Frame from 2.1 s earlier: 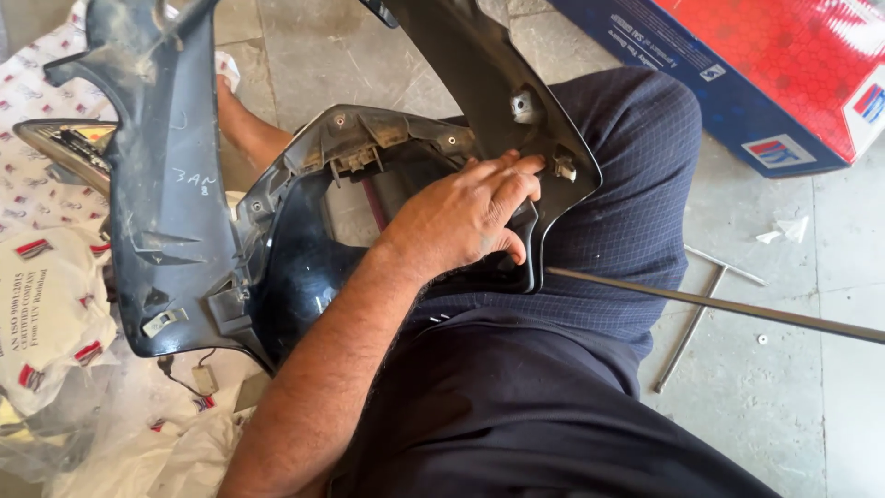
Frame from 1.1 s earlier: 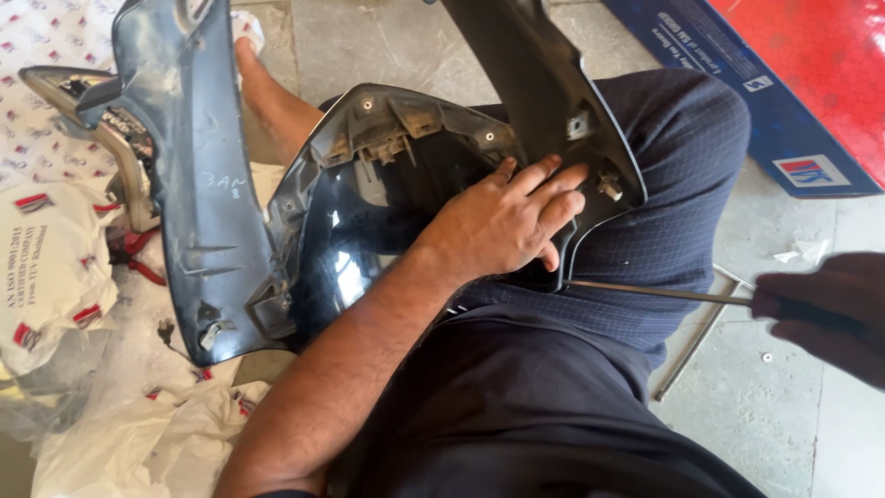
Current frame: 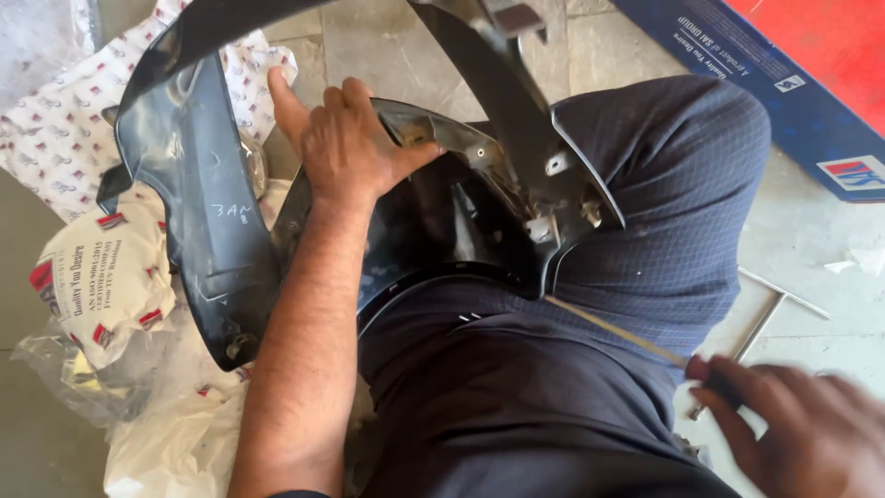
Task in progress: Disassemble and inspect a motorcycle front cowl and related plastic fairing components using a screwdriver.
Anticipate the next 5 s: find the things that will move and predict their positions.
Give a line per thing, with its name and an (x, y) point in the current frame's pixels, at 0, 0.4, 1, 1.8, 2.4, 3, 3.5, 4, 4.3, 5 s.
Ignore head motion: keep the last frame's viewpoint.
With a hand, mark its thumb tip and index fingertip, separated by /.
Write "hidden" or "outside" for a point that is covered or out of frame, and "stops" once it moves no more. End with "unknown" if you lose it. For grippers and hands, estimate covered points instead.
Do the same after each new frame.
black front cowl frame with chrome trim: (387, 131) (368, 135) (372, 133) (398, 140) (421, 137) (398, 164) (383, 159) (386, 123) (415, 123) (536, 88)
dark tinted visor: (422, 228) (420, 228) (418, 225) (425, 232) (446, 245) (432, 262) (405, 260) (357, 223) (376, 240) (136, 334)
long screwdriver: (657, 351) (665, 318) (642, 282) (620, 295) (733, 332) (787, 349) (786, 344) (782, 333) (778, 319) (778, 319)
left hand: (437, 145)/(352, 92) (436, 154)/(349, 107) (426, 150)/(348, 108) (443, 159)/(359, 106) (446, 164)/(380, 97) (386, 371)/(374, 298) (322, 349)/(327, 317) (279, 275)/(229, 272) (338, 264)/(308, 262) (116, 359)/(86, 357)
right hand: (696, 379)/(713, 355) (706, 348)/(714, 327) (670, 305)/(679, 286) (639, 322)/(648, 297) unknown

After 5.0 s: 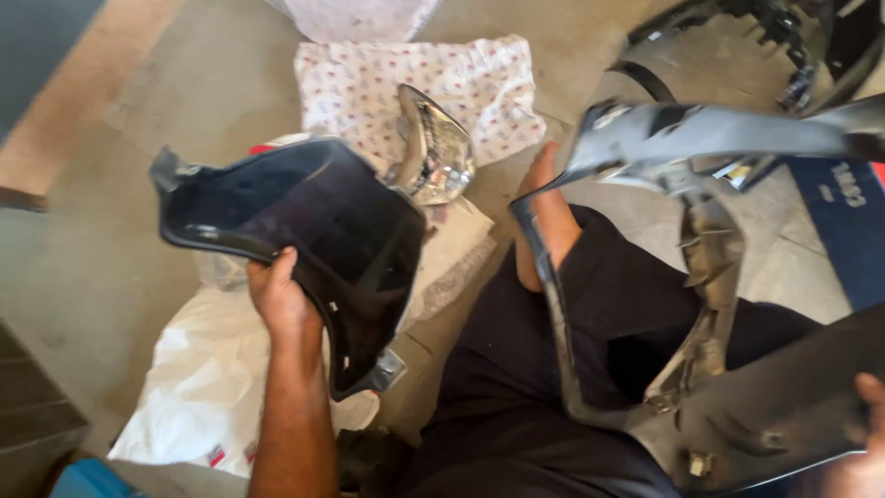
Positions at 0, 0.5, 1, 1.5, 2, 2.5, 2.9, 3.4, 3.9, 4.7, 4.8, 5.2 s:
black front cowl frame with chrome trim: (712, 277) outside outside outside outside outside outside outside outside outside stops
dark tinted visor: (311, 242) (534, 280) (592, 271) (593, 284) (599, 307) (600, 308) (593, 290) (588, 290) (595, 280) (621, 277) (638, 285) (652, 290)
left hand: (287, 251)/(267, 233) (496, 251)/(488, 215) (562, 250)/(557, 218) (567, 253)/(558, 226) (573, 258)/(562, 225) (572, 256)/(562, 224) (568, 249)/(559, 222) (563, 247)/(552, 223) (568, 243)/(559, 213) (583, 230)/(571, 197) (602, 223)/(589, 180) (633, 228)/(617, 199)
right hand: (861, 388)/(843, 380) outside outside outside outside outside outside outside outside outside outside (746, 263)/(755, 254)

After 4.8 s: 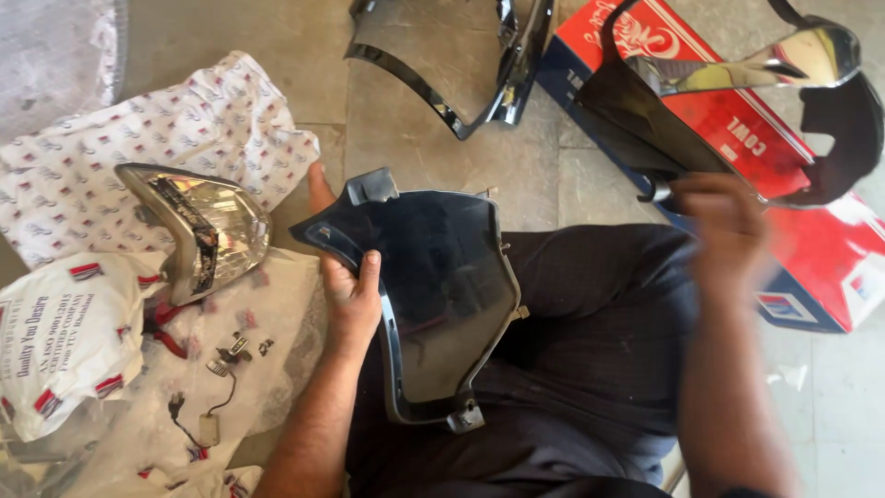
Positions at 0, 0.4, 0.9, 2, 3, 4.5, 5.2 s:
dark tinted visor: (436, 290) (455, 279) (471, 282) (470, 274) (470, 281) (431, 252) (460, 277)
left hand: (375, 244)/(342, 204) (413, 229)/(386, 206) (440, 240)/(406, 208) (435, 225)/(403, 192) (436, 217)/(407, 201) (271, 309)/(269, 295) (377, 306)/(352, 284)
right hand: (706, 204)/(702, 190) (520, 223)/(525, 210) (561, 259)/(564, 247) (533, 345)/(540, 368) (579, 371)/(561, 367) (479, 310)/(475, 280) (495, 349)/(492, 335)

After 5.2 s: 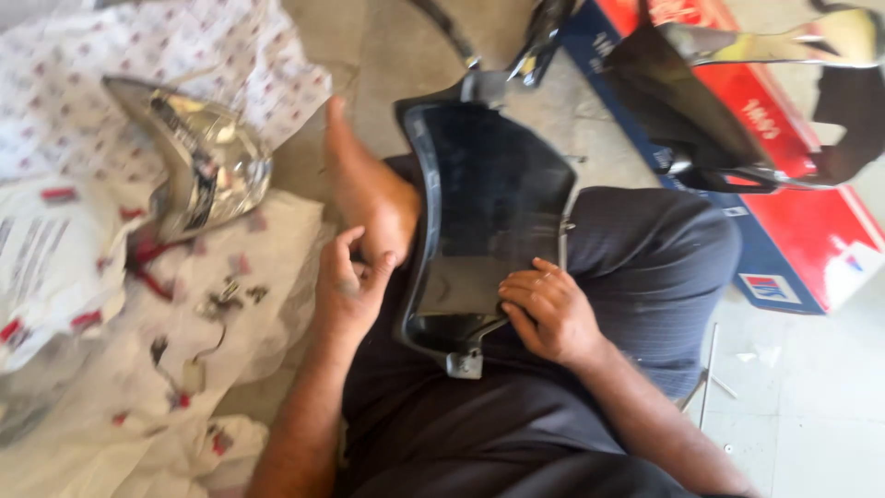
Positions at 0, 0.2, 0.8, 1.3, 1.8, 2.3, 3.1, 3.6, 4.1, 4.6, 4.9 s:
black front cowl frame with chrome trim: (740, 90) (740, 90) (740, 90) (740, 90) (740, 90) (740, 90) (783, 106) (631, 261) (501, 291) (415, 250) (423, 259)
dark tinted visor: (491, 221) (492, 231) (476, 242) outside outside outside stops
left hand: (388, 258)/(362, 233) (412, 276)/(382, 260) (410, 285)/(405, 263) (216, 26)/(200, 30) (279, 24)/(242, 11) (263, 102)/(232, 90) (343, 244)/(331, 218) (433, 269)/(379, 148) (408, 331)/(392, 280) (337, 151)/(351, 128) (494, 123)/(501, 112)
right hand: (510, 304)/(509, 289) (518, 304)/(518, 293) (537, 285)/(539, 270) (572, 268)/(570, 256) (545, 279)/(547, 272) (555, 267)/(556, 263) outside/(884, 51) (663, 268)/(627, 249) (561, 288)/(528, 268) (627, 306)/(605, 287) (720, 294)/(706, 267)

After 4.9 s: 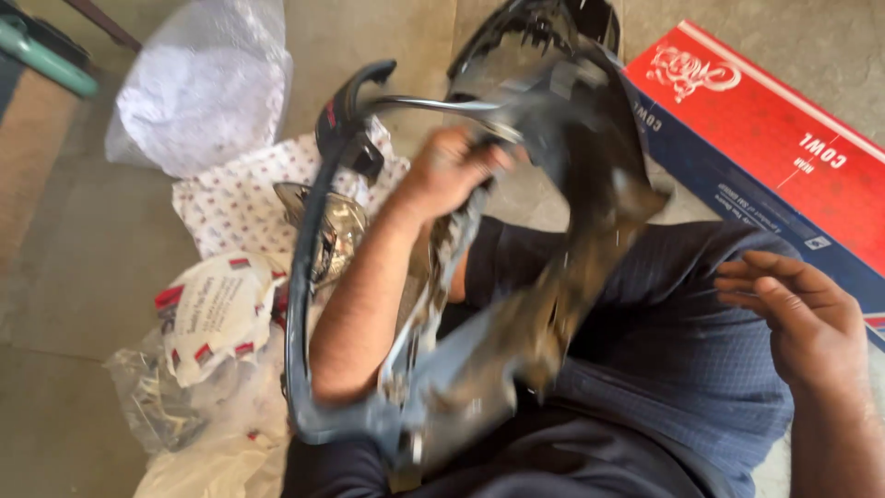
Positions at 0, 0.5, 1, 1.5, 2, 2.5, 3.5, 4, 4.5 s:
black front cowl frame with chrome trim: (470, 270) (512, 272) (513, 280) (502, 273) (497, 278) (511, 277) (600, 261) stops
left hand: (498, 153)/(509, 146) (586, 182)/(593, 200) (610, 191)/(613, 204) (634, 182)/(639, 179) (622, 182)/(625, 183) (560, 182)/(579, 172) (463, 301)/(439, 221) (455, 268)/(429, 226) (455, 263)/(429, 231)
right hand: (766, 283)/(751, 259) (680, 213)/(704, 167) (721, 238)/(792, 156) (657, 213)/(709, 139) (647, 201)/(690, 150) (654, 212)/(702, 160) (674, 279)/(684, 266) (475, 247)/(459, 230) (449, 240)/(442, 253)

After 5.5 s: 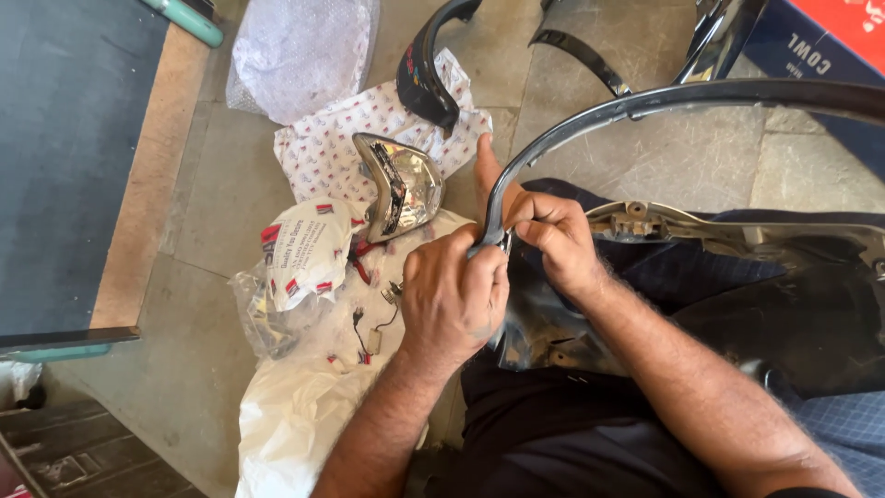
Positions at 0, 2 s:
black front cowl frame with chrome trim: (691, 246) (800, 267)
left hand: (500, 256)/(495, 245) (551, 261)/(575, 236)
right hand: (524, 228)/(518, 235) outside

